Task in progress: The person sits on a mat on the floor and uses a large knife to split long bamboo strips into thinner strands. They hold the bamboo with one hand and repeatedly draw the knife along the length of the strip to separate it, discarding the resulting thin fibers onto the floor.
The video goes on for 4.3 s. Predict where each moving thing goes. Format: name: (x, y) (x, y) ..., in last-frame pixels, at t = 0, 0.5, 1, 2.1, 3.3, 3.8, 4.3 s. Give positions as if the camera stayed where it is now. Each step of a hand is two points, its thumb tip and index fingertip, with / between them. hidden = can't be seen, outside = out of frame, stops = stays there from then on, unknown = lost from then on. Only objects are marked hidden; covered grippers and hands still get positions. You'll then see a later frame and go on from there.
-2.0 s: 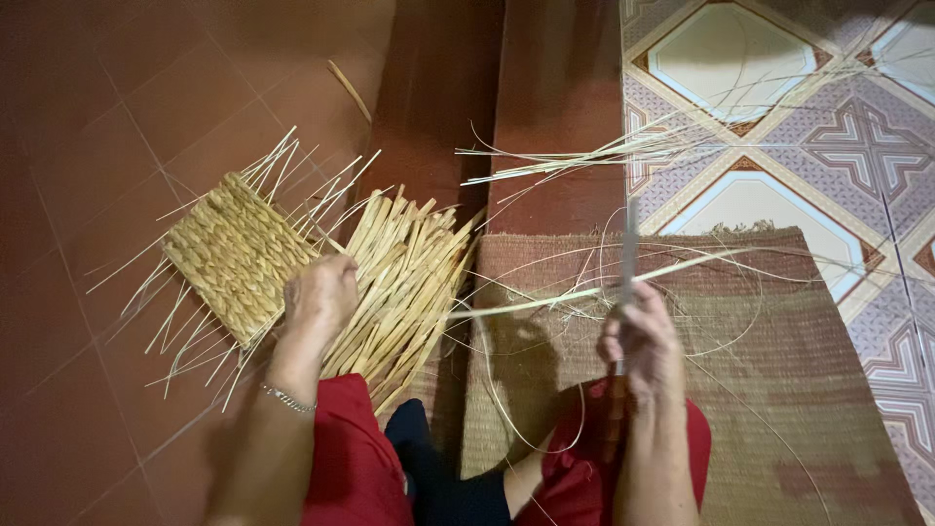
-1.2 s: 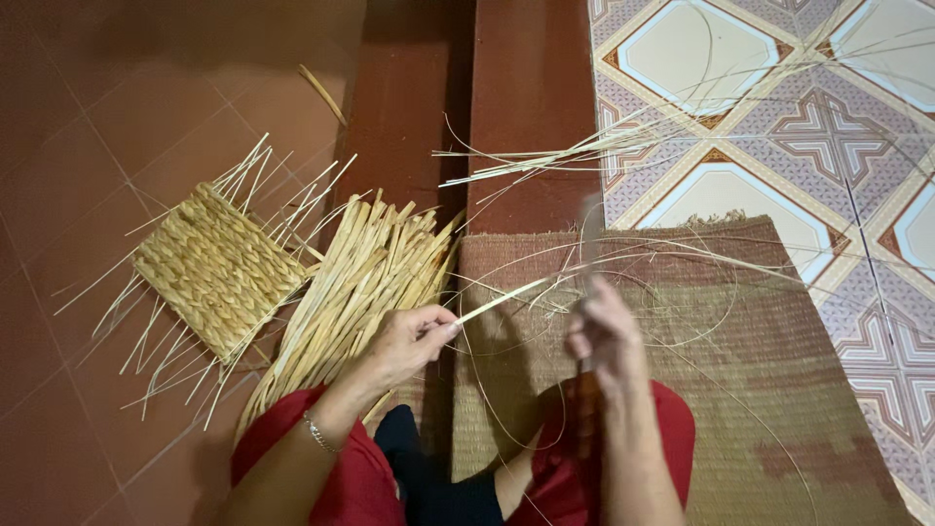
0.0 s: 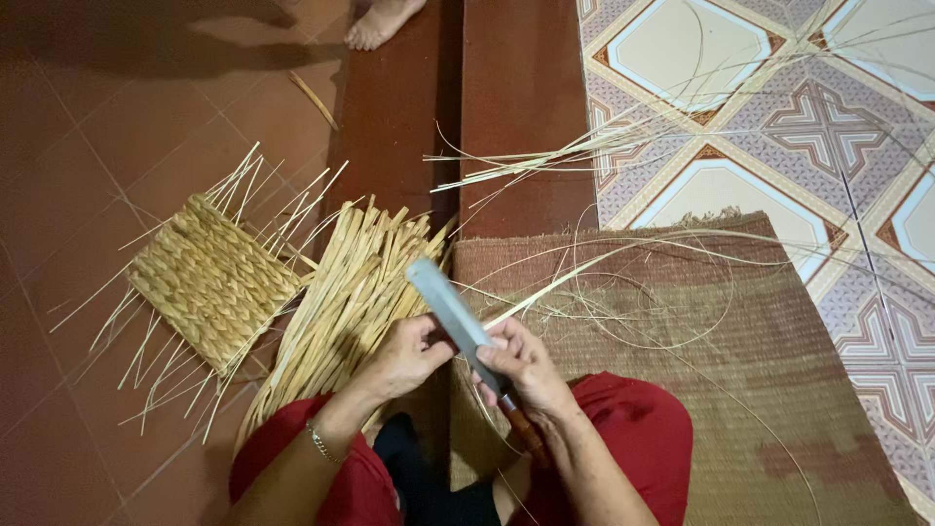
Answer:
large knife with wooden handle: (476, 348) (515, 338) (538, 333) (490, 345) (492, 346) (538, 326) (505, 330)
long bamboo strip: (541, 292) (550, 297) (506, 317) (518, 312) (514, 313) (452, 317) (459, 325)
left hand: (454, 347)/(455, 344) (433, 359)/(431, 362) (375, 356)/(376, 361) (456, 333)/(453, 340) (458, 335)/(455, 340) (379, 337)/(380, 341) (396, 352)/(406, 320)
right hand: (484, 346)/(482, 338) (516, 330)/(515, 322) (539, 315)/(540, 308) (493, 335)/(498, 325) (496, 337)/(500, 327) (541, 316)/(546, 305) (509, 320)/(514, 311)

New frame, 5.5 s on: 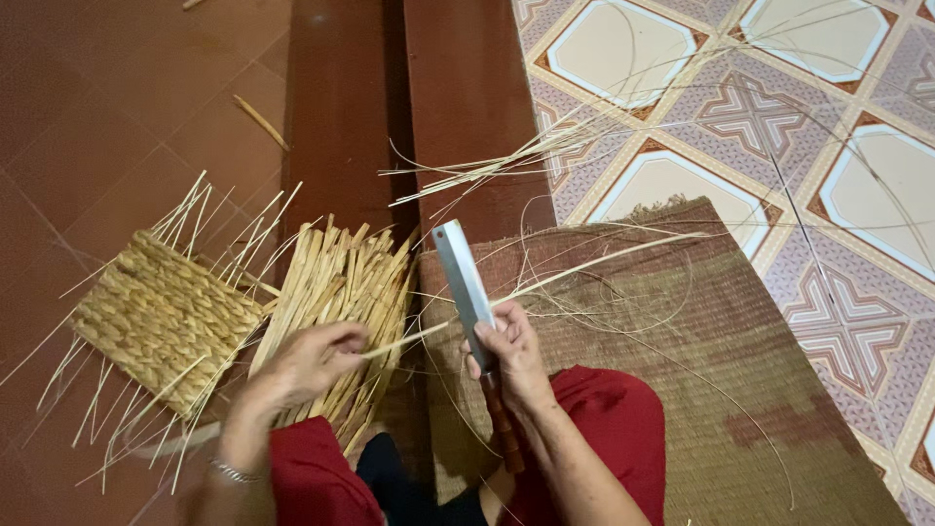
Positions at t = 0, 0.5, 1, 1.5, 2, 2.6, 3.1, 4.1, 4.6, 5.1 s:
large knife with wooden handle: (478, 333) (466, 339) (488, 330) (509, 325) (548, 312) (637, 307) (678, 303) (469, 344) (494, 332) (510, 320)
long bamboo strip: (402, 342) (384, 364) (368, 359) (318, 366) (317, 366) (306, 362) (281, 318) (398, 365) (426, 351) (414, 351)
left hand: (360, 361)/(365, 350) (408, 351)/(408, 359) (372, 365)/(372, 371) (331, 369)/(331, 376) (299, 374)/(300, 377) (276, 375)/(276, 375) (274, 334)/(283, 326) (444, 342)/(441, 346) (417, 357)/(421, 359) (395, 363)/(398, 365)
right hand: (480, 325)/(485, 313) (467, 332)/(472, 320) (490, 321)/(492, 307) (512, 308)/(516, 297) (553, 300)/(558, 288) (650, 288)/(653, 284) (692, 286)/(683, 275) (474, 343)/(469, 331) (495, 330)/(495, 317) (517, 318)/(517, 309)

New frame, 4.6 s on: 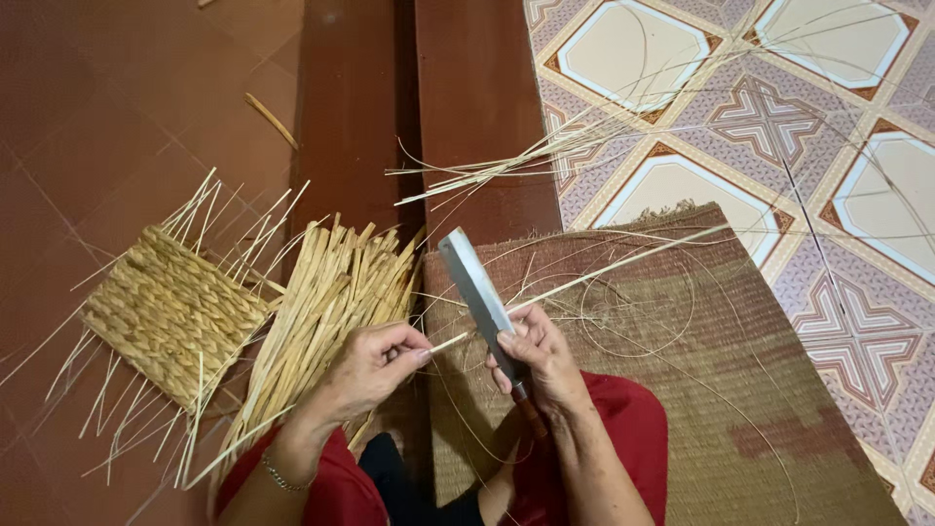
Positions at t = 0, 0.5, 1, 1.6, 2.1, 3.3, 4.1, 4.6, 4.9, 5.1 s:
large knife with wooden handle: (500, 333) (517, 322) (538, 315) (531, 316) (494, 333) (615, 310) (579, 314) (637, 308) (489, 340) (471, 348)
long bamboo strip: (431, 351) (419, 350) (390, 348) (408, 338) (443, 340) (315, 345) (399, 318) (351, 322) (436, 331) (437, 341)
left hand: (422, 356)/(426, 358) (399, 361)/(403, 363) (344, 365)/(351, 362) (359, 361)/(370, 341) (432, 342)/(435, 347) (322, 343)/(326, 344) (390, 336)/(394, 323) (361, 320)/(364, 317) (435, 335)/(435, 347) (442, 341)/(435, 354)
right hand: (502, 332)/(501, 319) (523, 320)/(524, 311) (541, 311)/(542, 302) (532, 309)/(538, 298) (500, 330)/(502, 323) (621, 293)/(622, 284) (580, 299)/(580, 274) (642, 289)/(636, 270) (485, 336)/(474, 306) (469, 344)/(468, 332)

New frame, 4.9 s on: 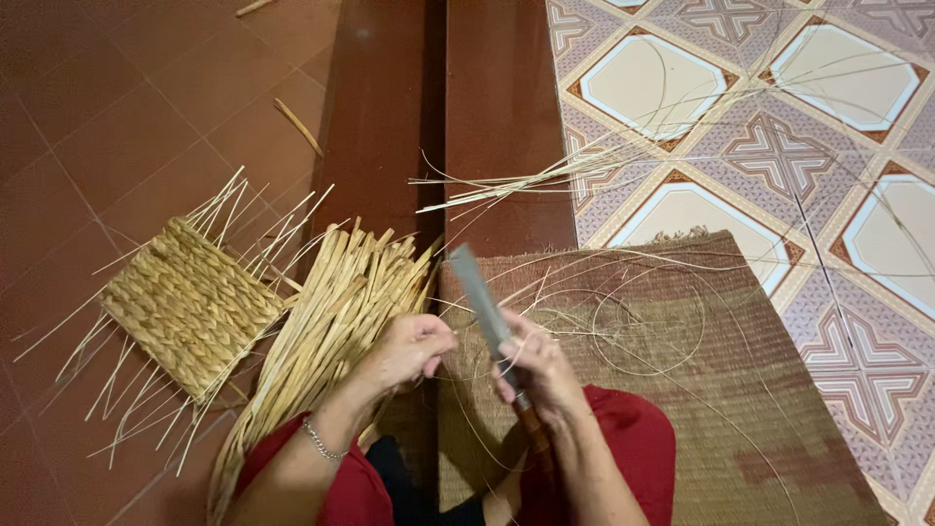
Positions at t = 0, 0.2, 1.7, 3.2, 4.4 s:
large knife with wooden handle: (505, 348) (488, 355) (506, 346) (565, 329) (615, 325)
long bamboo strip: (453, 336) (454, 346) (418, 360) (383, 351) (320, 324)
left hand: (451, 341)/(451, 352) (458, 347)/(450, 360) (438, 351)/(438, 359) (320, 362)/(327, 363) (282, 343)/(287, 341)
right hand: (503, 342)/(492, 314) (487, 350)/(485, 338) (507, 336)/(509, 330) (570, 311)/(574, 304) (619, 298)/(614, 282)

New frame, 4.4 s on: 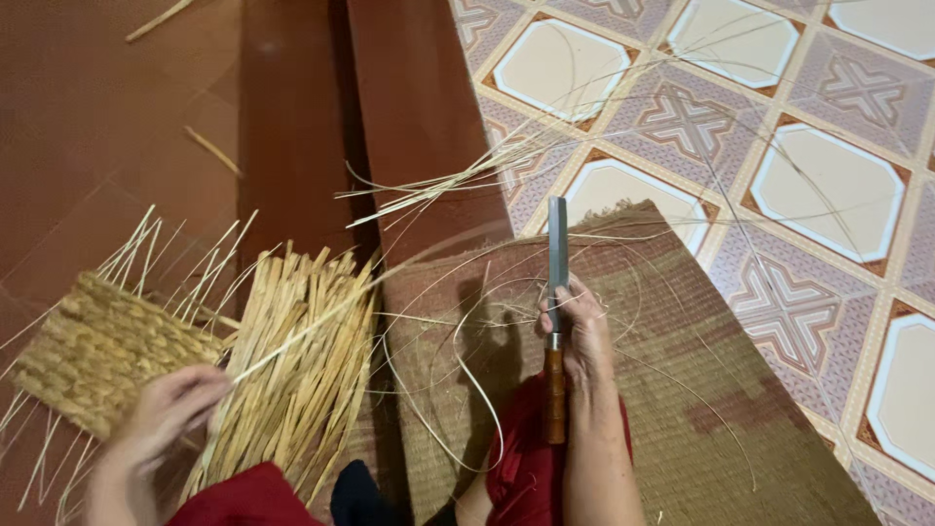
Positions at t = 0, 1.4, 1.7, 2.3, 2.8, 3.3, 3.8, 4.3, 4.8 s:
large knife with wooden handle: (557, 313) (427, 379) (418, 385) (446, 364) (479, 343) (432, 373) (436, 369) (457, 356) (476, 346)
long bamboo strip: (263, 362) (425, 343) (425, 349) (402, 365) (373, 375) (390, 366) (386, 376) (374, 381) (350, 385)
left hand: (221, 390)/(228, 387) (392, 364)/(392, 375) (400, 374)/(392, 389) (382, 382)/(385, 385) (339, 394)/(345, 402) (390, 373)/(393, 374) (386, 382)/(387, 387) (364, 390)/(365, 395) (333, 394)/(337, 401)
right hand: (556, 287)/(551, 271) (419, 367)/(420, 346) (412, 376)/(415, 365) (442, 350)/(443, 341) (479, 324)/(483, 319) (428, 359)/(429, 346) (433, 352)/(436, 346) (455, 340)/(458, 335) (474, 327)/(481, 323)

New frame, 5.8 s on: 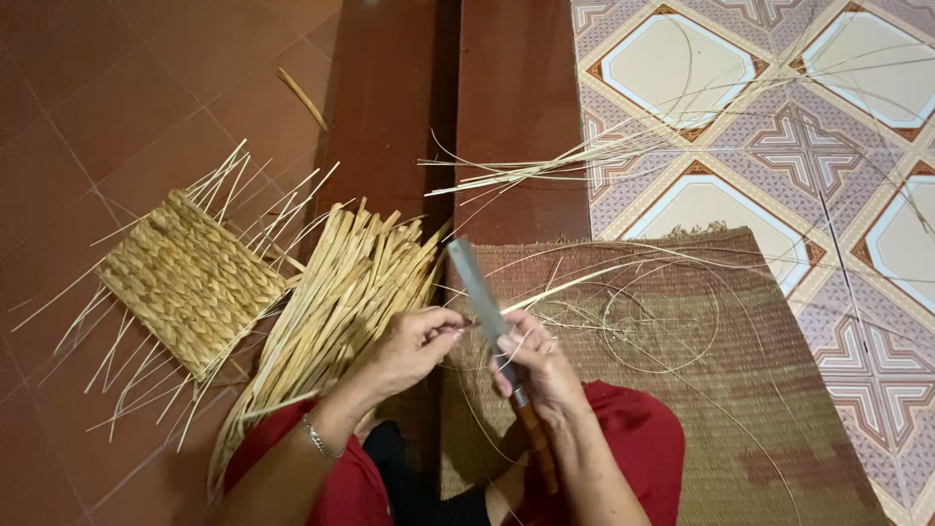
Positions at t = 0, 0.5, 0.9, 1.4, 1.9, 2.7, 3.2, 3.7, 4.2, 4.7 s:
large knife with wooden handle: (503, 351) (622, 324) (481, 352) (482, 354) (517, 342) (558, 328) (566, 355) (464, 339) (478, 327) (460, 355)
long bamboo strip: (504, 311) (494, 311) (501, 316) (505, 318) (473, 339) (436, 334) (417, 308) (433, 320) (447, 329) (464, 313)
left hand: (452, 335)/(459, 331) (394, 341)/(402, 345) (452, 344)/(451, 356) (448, 351)/(453, 354) (436, 355)/(440, 360) (367, 355)/(372, 362) (401, 323)/(409, 325) (433, 324)/(432, 324) (431, 339)/(430, 344) (443, 336)/(451, 326)
right hand: (499, 337)/(496, 322) (625, 309)/(617, 285) (484, 348)/(483, 330) (484, 350)/(485, 335) (518, 330)/(518, 322) (561, 314)/(564, 307) (569, 339)/(561, 329) (466, 339)/(453, 324) (479, 322)/(473, 313) (457, 341)/(458, 332)

